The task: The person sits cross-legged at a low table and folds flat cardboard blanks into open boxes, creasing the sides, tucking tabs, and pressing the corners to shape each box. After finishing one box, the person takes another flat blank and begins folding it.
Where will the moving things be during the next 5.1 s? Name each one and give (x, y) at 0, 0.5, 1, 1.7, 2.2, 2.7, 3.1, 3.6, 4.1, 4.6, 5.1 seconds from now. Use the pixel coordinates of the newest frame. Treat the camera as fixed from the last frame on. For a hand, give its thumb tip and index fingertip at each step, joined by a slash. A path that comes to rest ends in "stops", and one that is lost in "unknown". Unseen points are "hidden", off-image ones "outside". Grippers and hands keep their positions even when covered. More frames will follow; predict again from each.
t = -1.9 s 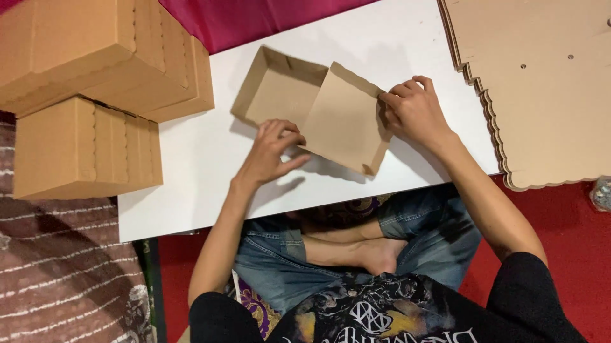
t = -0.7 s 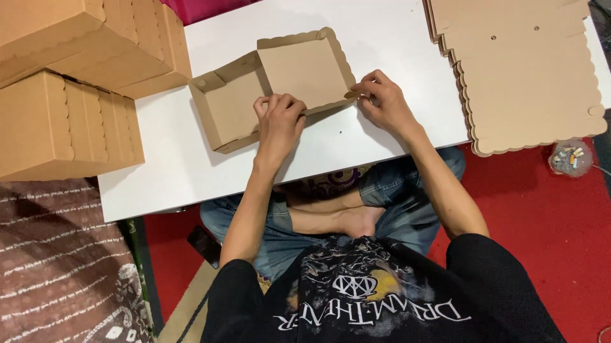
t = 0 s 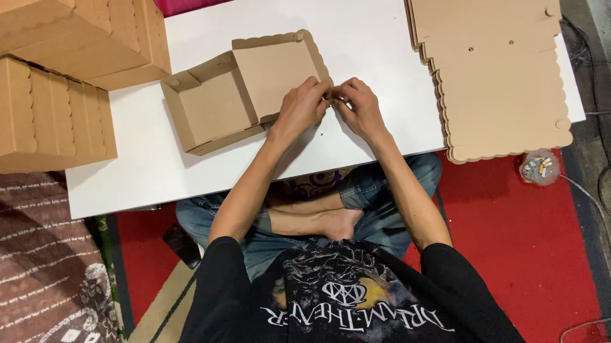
right hand: (333, 100)/(330, 94) (329, 103)/(332, 99) (329, 108)/(333, 108) (332, 107)/(335, 104) (335, 102)/(336, 103) (334, 102)/(334, 101) (333, 100)/(335, 101) (331, 104)/(329, 97) stops

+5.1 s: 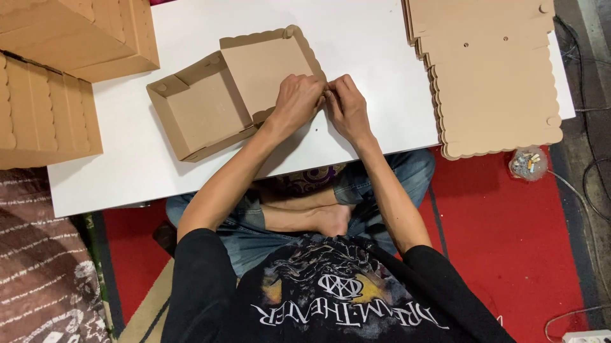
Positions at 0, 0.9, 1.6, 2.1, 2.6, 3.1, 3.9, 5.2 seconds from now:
brown cardboard box with scalloped lid: (236, 91) (234, 90) (246, 93) (281, 79) (286, 71) (288, 60) (283, 38) (285, 51)
left hand: (321, 96)/(315, 98) (315, 103)/(308, 103) (236, 42)/(231, 43) (238, 47)/(235, 48) (238, 38)/(243, 45) (239, 42)/(239, 44) (244, 43)/(232, 19) (241, 52)/(231, 27)
right hand: (327, 90)/(325, 91) (319, 98)/(321, 99) (316, 117)/(307, 91) (320, 44)/(330, 13) (322, 20)/(326, 36) (321, 35)/(325, 25) (324, 29)/outside (327, 20)/(319, 11)

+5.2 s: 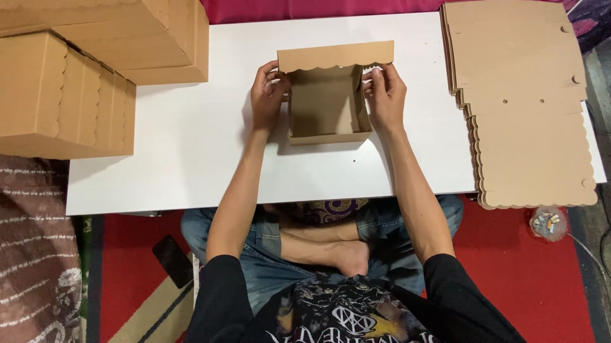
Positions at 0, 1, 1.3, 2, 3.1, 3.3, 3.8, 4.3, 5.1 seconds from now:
brown cardboard box with scalloped lid: (329, 91) (325, 80) (322, 78) (320, 73) (323, 70) (320, 68) (317, 68) (316, 66) (309, 61)
right hand: (375, 71)/(368, 61) (370, 73)/(364, 54) (364, 75)/(362, 52) (359, 84)/(358, 49) (378, 65)/(364, 60) (378, 69)/(362, 59) (358, 90)/(359, 62) (354, 92)/(358, 63) (338, 98)/(354, 59)

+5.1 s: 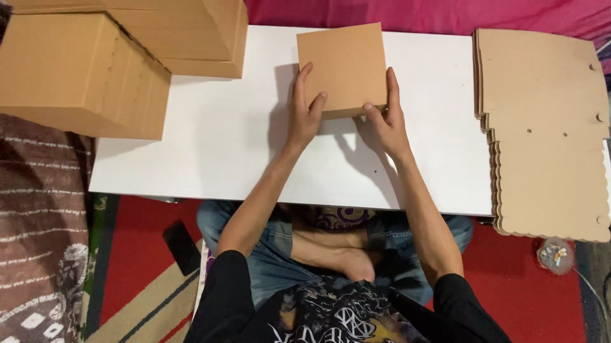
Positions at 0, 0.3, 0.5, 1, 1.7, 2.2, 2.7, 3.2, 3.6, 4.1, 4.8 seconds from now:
brown cardboard box with scalloped lid: (343, 70) (293, 43) (149, 35) (51, 38) (59, 53) stops
flat die-cut cardboard blank: (546, 133) (546, 133) (546, 133) (546, 133) (546, 133) (546, 133) (546, 135) (554, 140) (573, 138) (593, 128) (420, 135)
left hand: (322, 97)/(310, 66) (258, 94)/(221, 47) (61, 69)/(11, 21) outside outside (269, 46)/(279, 33) (399, 111)/(407, 102) (402, 116)/(413, 109) (482, 120)/(463, 103) (484, 119)/(471, 110) (340, 95)/(330, 95)
right hand: (368, 107)/(388, 71) (320, 121)/(332, 67) (193, 112)/(178, 55) (77, 114)/(42, 68) (105, 111)/(75, 57) (440, 85)/(460, 77) (436, 97)/(463, 93) (477, 97)/(474, 100) (502, 94)/(497, 98) (512, 78)/(505, 81) (416, 118)/(418, 106)

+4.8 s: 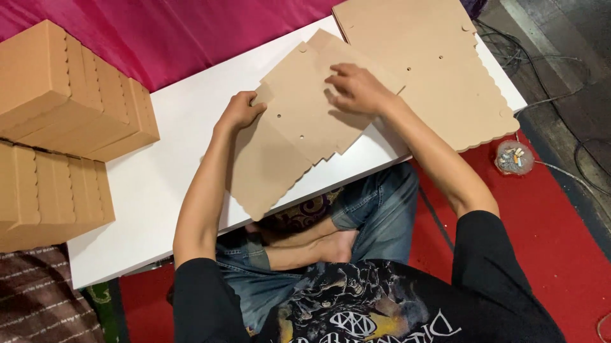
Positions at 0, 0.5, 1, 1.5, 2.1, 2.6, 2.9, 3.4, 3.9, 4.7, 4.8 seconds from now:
flat die-cut cardboard blank: (298, 122) (259, 121) (270, 128) (268, 130) (264, 135) (259, 129) (262, 125) (266, 120) (262, 126) (268, 116) (267, 117)
left hand: (262, 108)/(251, 113) (279, 118)/(258, 100) (269, 129)/(258, 109) (221, 148)/(196, 133) (211, 147)/(207, 127) (203, 146)/(202, 128) (207, 145)/(204, 127) (208, 142)/(206, 127) (207, 141)/(206, 127) (203, 141)/(206, 127) (210, 139)/(206, 127)
right hand: (331, 96)/(328, 83) (297, 135)/(302, 103) (287, 122)/(287, 97) (284, 123)/(285, 98) (280, 137)/(277, 109) (214, 164)/(209, 140) (223, 168)/(214, 144) (223, 171)/(214, 142) (245, 216)/(234, 183) (218, 171)/(212, 138) (223, 177)/(216, 145)

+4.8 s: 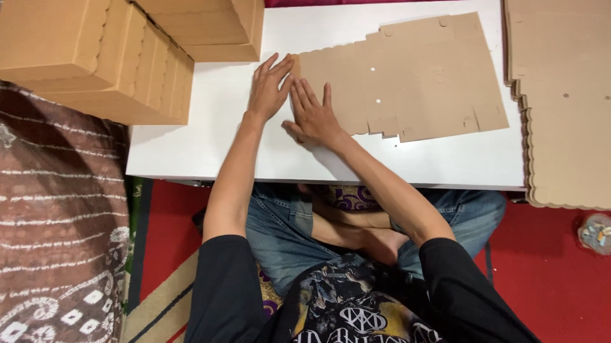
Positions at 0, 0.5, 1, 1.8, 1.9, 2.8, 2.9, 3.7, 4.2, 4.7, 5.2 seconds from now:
left hand: (292, 76)/(293, 64) (293, 78)/(293, 62) (286, 68)/(290, 56) (294, 77)/(294, 61) (291, 78)/(294, 63) (312, 92)/(299, 77) (310, 85)/(298, 70) (323, 130)/(303, 113) (316, 85)/(300, 71) (282, 77)/(295, 65) (283, 71)/(294, 57)
right hand: (284, 120)/(293, 86) (292, 163)/(300, 127) (284, 99)/(291, 67) (289, 165)/(298, 129) (289, 164)/(297, 128) (287, 163)/(294, 133) (287, 162)/(294, 131) (293, 166)/(295, 137) (287, 162)/(295, 129) (284, 151)/(295, 115) (276, 103)/(289, 70)

